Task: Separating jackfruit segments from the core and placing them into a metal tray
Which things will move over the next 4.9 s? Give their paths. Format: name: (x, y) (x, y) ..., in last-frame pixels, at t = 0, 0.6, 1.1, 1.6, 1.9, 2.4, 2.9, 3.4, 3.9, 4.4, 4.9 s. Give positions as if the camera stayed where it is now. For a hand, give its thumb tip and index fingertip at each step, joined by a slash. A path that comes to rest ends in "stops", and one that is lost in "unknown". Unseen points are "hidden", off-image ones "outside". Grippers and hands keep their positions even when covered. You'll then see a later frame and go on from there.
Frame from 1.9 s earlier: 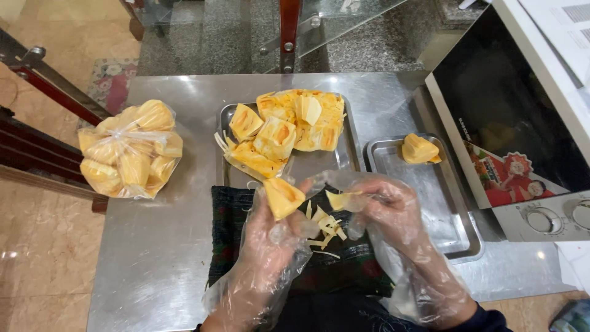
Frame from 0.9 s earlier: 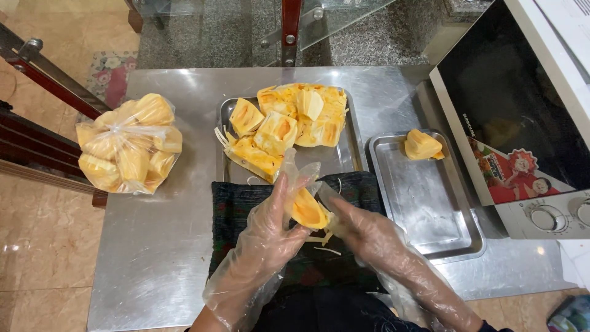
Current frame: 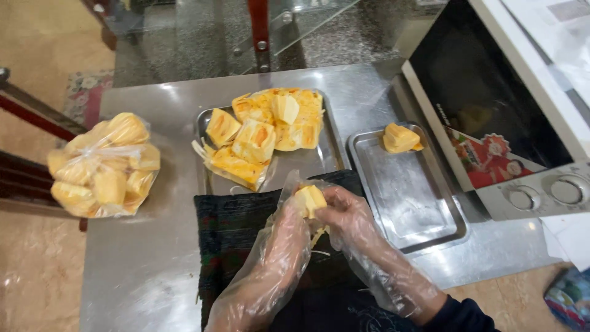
small yellow jackfruit segment: (310, 200) (377, 141) (370, 146) stops
yellow jackfruit segment: (285, 109) (285, 109) (285, 109) (285, 109) (272, 107) (271, 162) (257, 202) (283, 219) (297, 231) (301, 240) (301, 235)
left hand: (286, 208)/(302, 199) (283, 208)/(278, 182) (276, 202)/(278, 185) (274, 210)/(254, 189) (256, 209)/(233, 192) (261, 198)/(235, 171) (276, 225)/(250, 171) (304, 237)/(268, 178) (300, 250)/(291, 208) (295, 249)/(301, 231) (317, 245)/(301, 210)
right hand: (316, 214)/(317, 200) (380, 150)/(382, 151) (383, 145)/(385, 135) (310, 120)/(319, 78) (271, 130)/(268, 81) (270, 190)/(282, 112) (305, 226)/(310, 151) (328, 238)/(325, 214) (316, 260)/(315, 221) (323, 263)/(320, 221) (330, 255)/(317, 208)

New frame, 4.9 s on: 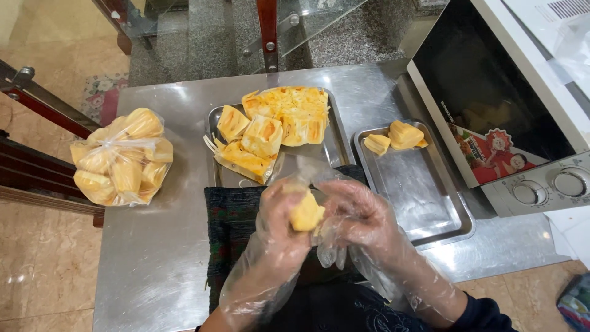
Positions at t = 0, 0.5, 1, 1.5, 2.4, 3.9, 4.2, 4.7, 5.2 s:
yellow jackfruit segment: (306, 212) (290, 200) (298, 198) (303, 198) (303, 201) (280, 196) (289, 193) stops
left hand: (321, 221)/(306, 185) (256, 189)/(296, 163) (291, 194)/(299, 177) (288, 199)/(304, 181) (276, 193)/(296, 177) (265, 185)/(279, 164) (268, 187)/(286, 153) (263, 180)/(289, 158) (265, 170)/(296, 158)
right hand: (333, 229)/(321, 186) (353, 207)/(351, 186) (310, 212)/(307, 190) (324, 211)/(316, 203) (320, 211)/(321, 201) (334, 211)/(326, 188) (329, 201)/(333, 192) (310, 213)/(308, 202) (311, 204)/(306, 200)

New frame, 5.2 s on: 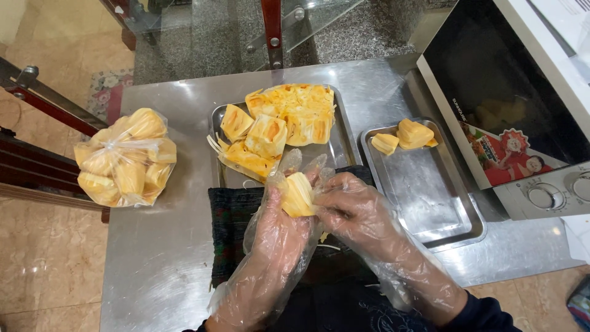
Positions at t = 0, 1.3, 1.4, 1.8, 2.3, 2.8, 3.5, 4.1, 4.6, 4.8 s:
yellow jackfruit segment: (297, 195) (285, 197) (283, 193) (291, 185) (317, 198) (311, 191) (311, 191) (317, 191) (319, 193) (317, 197)
left hand: (269, 173)/(301, 159) (260, 169)/(279, 160) (256, 169)/(276, 158) (267, 165)/(285, 154) (326, 253)/(298, 171) (306, 196)/(301, 174) (301, 177)/(308, 174) (304, 182)/(309, 177) stops
right hand: (316, 209)/(311, 204) (347, 206)/(349, 204) (334, 221)/(338, 208) (325, 222)/(323, 217) (334, 217)/(318, 210) (326, 214)/(328, 213) (332, 208)/(323, 200) (339, 208)/(338, 197) (341, 216)/(338, 199) (339, 212)/(338, 204)

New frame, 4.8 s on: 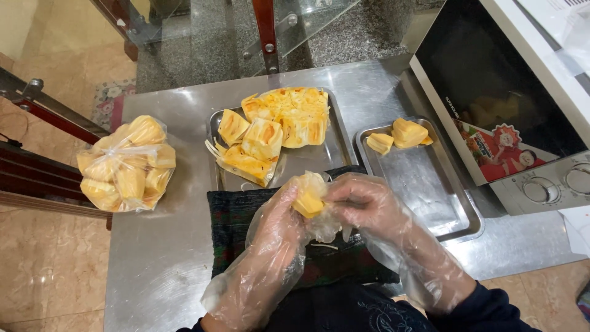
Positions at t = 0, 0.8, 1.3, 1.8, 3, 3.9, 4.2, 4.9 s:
yellow jackfruit segment: (309, 196) (293, 204) (272, 190) (287, 186) (356, 205) (371, 133) stops
curved pale jackfruit fiber strip: hidden (342, 185) hidden hidden hidden (353, 222) stops
left hand: (298, 183)/(305, 178) (279, 187)/(311, 198) (267, 182)/(313, 187) (267, 173)/(294, 172) (362, 224)/(341, 185) (313, 205)/(306, 179) (310, 205)/(306, 180) (311, 206)/(307, 186)
right hand: (330, 209)/(329, 202) (363, 204)/(368, 191) (341, 218)/(335, 194) (336, 225)/(328, 205) (351, 222)/(350, 182) (360, 141)/(380, 124) (358, 140)/(374, 124) (359, 136)/(373, 124)

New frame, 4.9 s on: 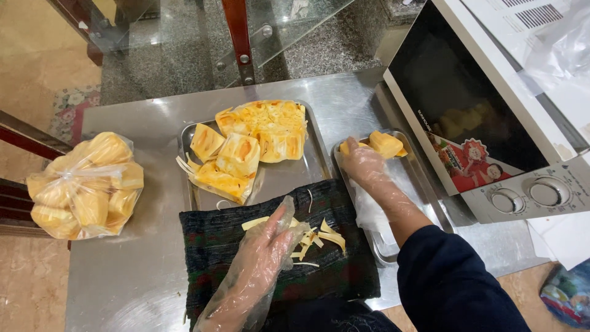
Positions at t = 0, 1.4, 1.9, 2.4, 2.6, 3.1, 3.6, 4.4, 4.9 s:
large fibrous jackfruit segment: (206, 142) (206, 142) (206, 142) (206, 142) (206, 142) (206, 142) (204, 142) (201, 141) (205, 130)
left hand: (289, 231)/(284, 208) (275, 235)/(278, 238) (276, 239)/(279, 232) (220, 217)/(263, 218) (237, 234)/(261, 270) (226, 263)/(201, 226) (191, 256)/(173, 224) (164, 190)/(151, 177) (194, 162)/(189, 143)
right hand: (336, 153)/(349, 140) (314, 224)/(296, 194) (304, 232)/(295, 231) (294, 219)/(298, 217) (285, 195)/(281, 182) (181, 146)/(165, 111) (183, 150)/(181, 129) (192, 131)/(191, 132) (208, 132)/(200, 126)

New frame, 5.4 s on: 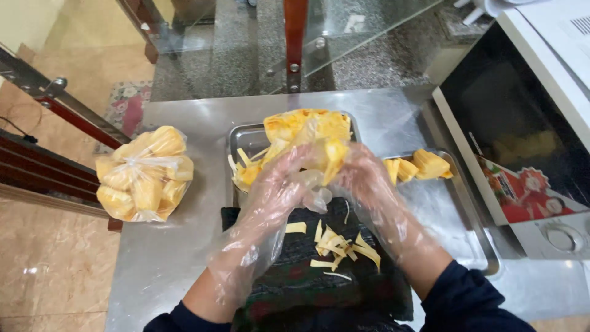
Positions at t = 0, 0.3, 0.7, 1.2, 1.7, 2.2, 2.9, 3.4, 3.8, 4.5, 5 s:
large fibrous jackfruit segment: (330, 159) (352, 190) (339, 215) (339, 230) (344, 250) (335, 251) (340, 253) (336, 252) (324, 269) (323, 216) (326, 223)
thin white jackfruit fiber strip: hidden hidden hidden hidden hidden (357, 237) (363, 240) (363, 238) (373, 220) hidden hidden
left hand: (313, 178)/(308, 138) (311, 197)/(275, 170) (344, 238)/(341, 201) (348, 254)/(338, 211) (349, 247)/(350, 233) (323, 227)/(333, 234) (323, 227)/(333, 235) (325, 226)/(334, 235) (326, 238)/(349, 244) (312, 217)/(323, 195) (316, 221)/(329, 202)
right hand: (330, 152)/(331, 137) (373, 199)/(377, 182) (369, 245)/(364, 231) (374, 245)/(365, 227) (376, 232)/(368, 229) (379, 257)/(369, 239) (380, 258)/(368, 241) (375, 249)/(365, 241) (389, 227)/(384, 227) (358, 243)/(355, 230) (360, 246)/(360, 242)

